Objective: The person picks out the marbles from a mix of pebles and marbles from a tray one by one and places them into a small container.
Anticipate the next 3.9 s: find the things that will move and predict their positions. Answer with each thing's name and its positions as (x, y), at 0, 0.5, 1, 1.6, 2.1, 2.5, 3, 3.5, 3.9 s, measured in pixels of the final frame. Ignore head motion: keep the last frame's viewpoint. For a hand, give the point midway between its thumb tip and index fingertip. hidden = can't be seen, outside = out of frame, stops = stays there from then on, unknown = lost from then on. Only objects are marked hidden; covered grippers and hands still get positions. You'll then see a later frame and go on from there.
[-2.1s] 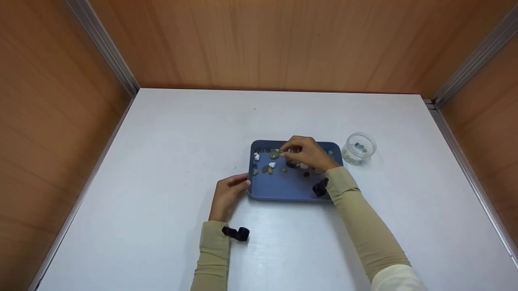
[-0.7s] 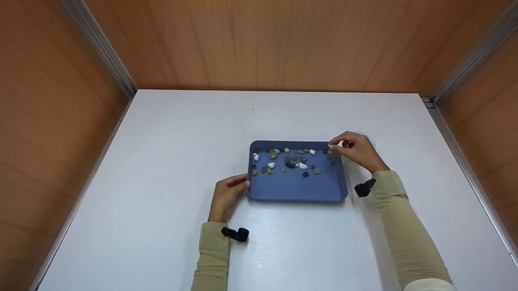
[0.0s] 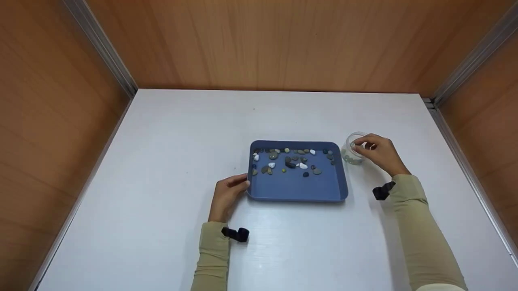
pale green glass marble: (353, 145) (358, 144) (362, 144) (363, 141) hidden hidden hidden hidden hidden
right hand: (349, 146) (356, 145) (359, 144) (360, 140) (360, 142) (360, 144) (354, 142) (343, 139) (330, 136)

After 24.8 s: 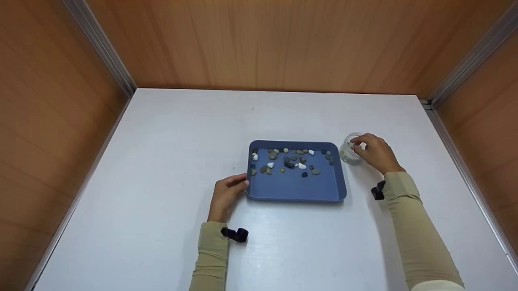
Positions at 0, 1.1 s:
right hand: (348, 146) (328, 141)

